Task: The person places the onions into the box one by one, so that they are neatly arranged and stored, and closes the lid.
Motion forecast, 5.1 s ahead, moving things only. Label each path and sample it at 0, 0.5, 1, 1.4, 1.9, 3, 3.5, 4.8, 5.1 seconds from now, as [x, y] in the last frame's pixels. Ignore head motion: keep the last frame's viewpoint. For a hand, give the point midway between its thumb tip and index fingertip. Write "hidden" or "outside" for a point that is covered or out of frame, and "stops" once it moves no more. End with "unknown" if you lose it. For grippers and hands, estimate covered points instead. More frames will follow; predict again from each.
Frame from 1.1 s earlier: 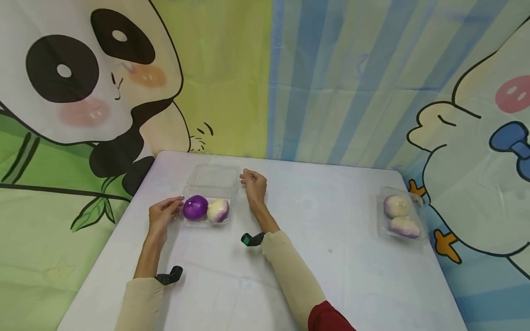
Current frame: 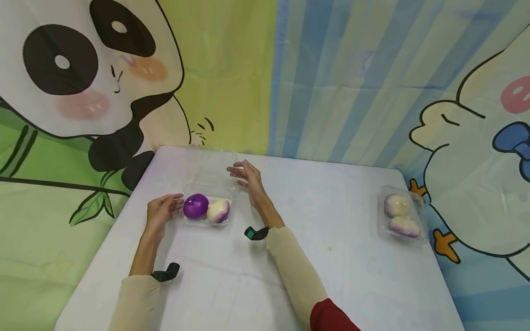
clear plastic clamshell box with onions: [208, 195] [206, 201] [205, 207] [206, 207] [209, 207] stops
left hand: [172, 196] [170, 197] [167, 196] [179, 202] [179, 204] [176, 219] [181, 218] stops
right hand: [235, 163] [224, 174] [222, 196] [221, 204] [235, 191] [229, 218] stops

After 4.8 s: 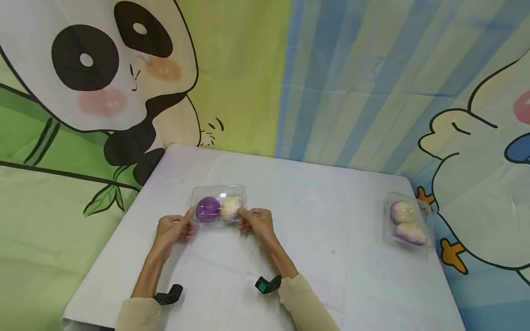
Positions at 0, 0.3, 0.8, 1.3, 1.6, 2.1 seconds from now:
clear plastic clamshell box with onions: [219, 206] [219, 206] [219, 204] [221, 202] [221, 202] [229, 201]
right hand: [237, 215] [237, 218] [237, 218] [241, 218] [242, 217] [248, 215]

